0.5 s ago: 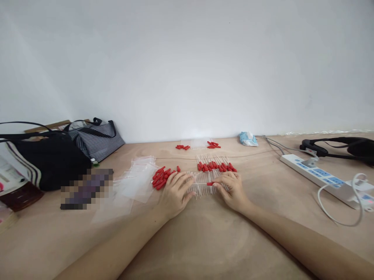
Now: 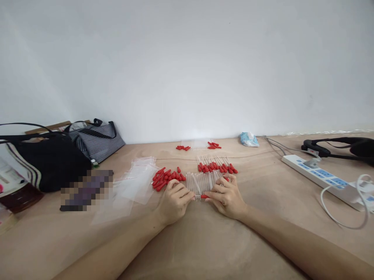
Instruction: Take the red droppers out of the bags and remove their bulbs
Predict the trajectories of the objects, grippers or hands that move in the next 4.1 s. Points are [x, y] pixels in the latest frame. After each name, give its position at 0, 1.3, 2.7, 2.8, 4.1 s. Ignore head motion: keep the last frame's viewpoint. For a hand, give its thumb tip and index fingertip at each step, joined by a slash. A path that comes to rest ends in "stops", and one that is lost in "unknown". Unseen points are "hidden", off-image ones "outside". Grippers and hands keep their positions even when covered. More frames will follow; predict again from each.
red-bulb dropper: [203, 197] [231, 173] hidden hidden hidden
red-bulb dropper: hidden hidden [202, 195] [203, 195] [227, 175]
left hand: [194, 195]/[194, 197] [196, 192]/[197, 184] [194, 197]/[197, 190] [194, 197]/[197, 193] [201, 182]/[206, 182]
right hand: [207, 198]/[204, 196] [232, 173]/[232, 175] [207, 197]/[208, 196] [206, 197]/[203, 192] [229, 176]/[229, 177]

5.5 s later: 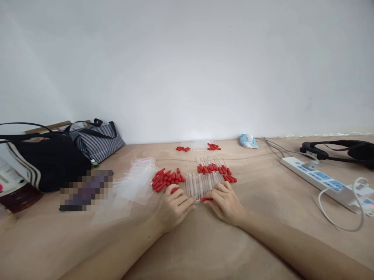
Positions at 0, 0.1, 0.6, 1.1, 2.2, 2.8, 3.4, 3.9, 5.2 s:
red-bulb dropper: [202, 200] [201, 200] [201, 202] [230, 165] hidden hidden hidden hidden hidden
red-bulb dropper: hidden hidden hidden hidden hidden hidden [224, 168] [203, 194] [230, 170]
clear glass dropper tube: [196, 201] [194, 202] [195, 203] [186, 181] hidden hidden hidden hidden hidden
left hand: [194, 204]/[196, 199] [193, 203]/[194, 203] [192, 204]/[191, 207] [179, 191]/[184, 183] [187, 189]/[188, 186] [185, 190]/[187, 189] [185, 191]/[188, 186] [191, 193]/[197, 185] [187, 184]/[191, 179]
right hand: [206, 200]/[205, 199] [206, 200]/[204, 198] [208, 203]/[206, 203] [231, 172]/[226, 167] [229, 165]/[231, 170] unknown

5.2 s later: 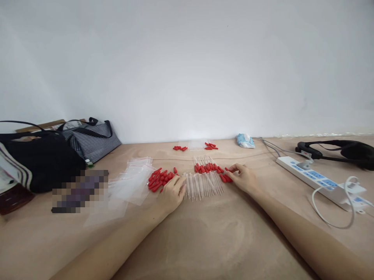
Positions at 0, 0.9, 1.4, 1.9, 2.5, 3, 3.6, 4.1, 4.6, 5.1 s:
red-bulb dropper: hidden [220, 168] [204, 187] [198, 196] [229, 161] [225, 171] hidden hidden hidden hidden
red-bulb dropper: hidden hidden hidden hidden hidden hidden hidden [216, 165] [199, 197] [208, 193]
clear glass dropper tube: hidden hidden [192, 187] [191, 197] [191, 176] hidden hidden hidden hidden hidden
left hand: [183, 184]/[187, 179] [181, 189]/[185, 183] [184, 189]/[186, 178] [187, 195]/[186, 197] [185, 182]/[193, 176] [205, 189]/[204, 190] [184, 192]/[185, 187] [181, 190]/[184, 181] [188, 196]/[189, 197] [181, 194]/[182, 198]
right hand: [228, 172]/[229, 172] [219, 167]/[223, 171] [207, 186]/[203, 181] [203, 196]/[201, 196] [231, 165]/[229, 161] [226, 172]/[227, 173] [220, 165]/[222, 168] [216, 168]/[217, 171] [200, 199]/[198, 195] [210, 194]/[208, 194]

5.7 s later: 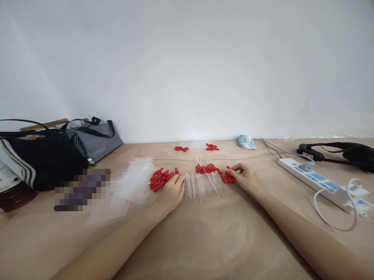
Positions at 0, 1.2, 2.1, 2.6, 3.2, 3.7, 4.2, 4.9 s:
red-bulb dropper: hidden [218, 165] [211, 193] [235, 163] [229, 168] hidden hidden hidden
red-bulb dropper: hidden hidden hidden hidden hidden [210, 166] [212, 164] [191, 186]
clear glass dropper tube: hidden [212, 155] [184, 195] [198, 177] hidden hidden hidden hidden
left hand: [182, 184]/[186, 178] [177, 184]/[182, 176] [178, 197]/[179, 199] [195, 182]/[196, 185] [213, 199]/[206, 186] [182, 192]/[183, 189] [211, 201]/[213, 189] [193, 188]/[194, 190]
right hand: [229, 170]/[231, 170] [218, 165]/[218, 169] [213, 194]/[212, 195] [234, 167]/[234, 164] [230, 167]/[231, 169] [206, 167]/[210, 167] [211, 162]/[211, 164] [207, 187]/[204, 177]

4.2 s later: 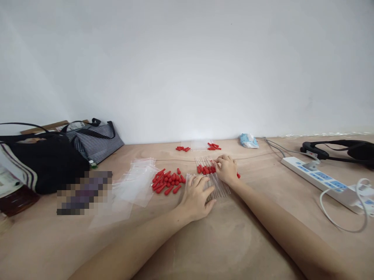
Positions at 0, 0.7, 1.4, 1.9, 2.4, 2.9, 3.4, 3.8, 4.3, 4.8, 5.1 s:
red-bulb dropper: [215, 164] [194, 187] [173, 201] [161, 172] hidden hidden hidden hidden hidden hidden hidden
red-bulb dropper: hidden hidden hidden hidden hidden [214, 167] [191, 181] [193, 202] [193, 207] [160, 172] [147, 175]
clear glass dropper tube: hidden [205, 184] [215, 192] [222, 181] hidden hidden hidden hidden hidden hidden hidden
clear glass dropper tube: hidden hidden hidden hidden hidden hidden [189, 165] [200, 201] [200, 206] [225, 178] [222, 183]
left hand: [215, 202]/[216, 190] [196, 190]/[197, 192] [173, 202]/[176, 205] [162, 174]/[161, 171] [171, 188]/[172, 184] [171, 187]/[173, 186] [196, 178]/[198, 182] [193, 203]/[194, 200] [193, 207]/[191, 207] [161, 180]/[165, 176] [148, 176]/[146, 172]
right hand: [214, 162]/[214, 164] [211, 189]/[207, 178] [219, 194]/[215, 195] [223, 179]/[220, 180] [220, 173]/[217, 175] [213, 164]/[217, 169] [199, 183]/[200, 186] [203, 203]/[199, 197] [206, 207]/[203, 207] [229, 176]/[224, 175] [224, 180]/[220, 179]

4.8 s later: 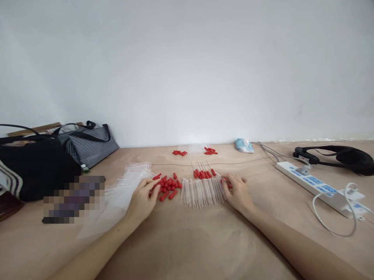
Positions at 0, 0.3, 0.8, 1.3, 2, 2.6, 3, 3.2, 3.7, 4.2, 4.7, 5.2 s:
red-bulb dropper: [157, 177] [143, 180] [145, 187] [145, 187] [145, 187] [145, 187] hidden hidden hidden hidden hidden hidden
red-bulb dropper: [213, 171] [213, 171] [213, 171] [213, 172] [191, 203] [193, 216] [167, 191] [149, 177] [147, 186] hidden hidden hidden
red-bulb dropper: hidden hidden hidden hidden hidden hidden hidden hidden hidden [209, 173] [200, 184] [194, 205]
clear glass dropper tube: hidden hidden hidden hidden [199, 203] [200, 214] [223, 183] [221, 185] hidden hidden hidden hidden
left hand: [158, 186]/[161, 182] [144, 181]/[142, 177] [141, 180]/[142, 183] [153, 188]/[155, 184] [191, 204]/[192, 204] [188, 212]/[187, 221] [165, 195]/[170, 190] [148, 181]/[149, 175] [146, 181]/[145, 180] [148, 183]/[149, 180] [184, 202]/[187, 192] [193, 206]/[194, 204]
right hand: [226, 182]/[221, 180] [221, 185]/[217, 184] [221, 179]/[220, 184] [209, 167]/[211, 167] [202, 206]/[199, 205] [205, 216]/[204, 216] [224, 183]/[221, 182] [224, 183]/[221, 182] [221, 181]/[220, 183] [206, 168]/[207, 168] [209, 175]/[211, 175] [207, 208]/[202, 206]

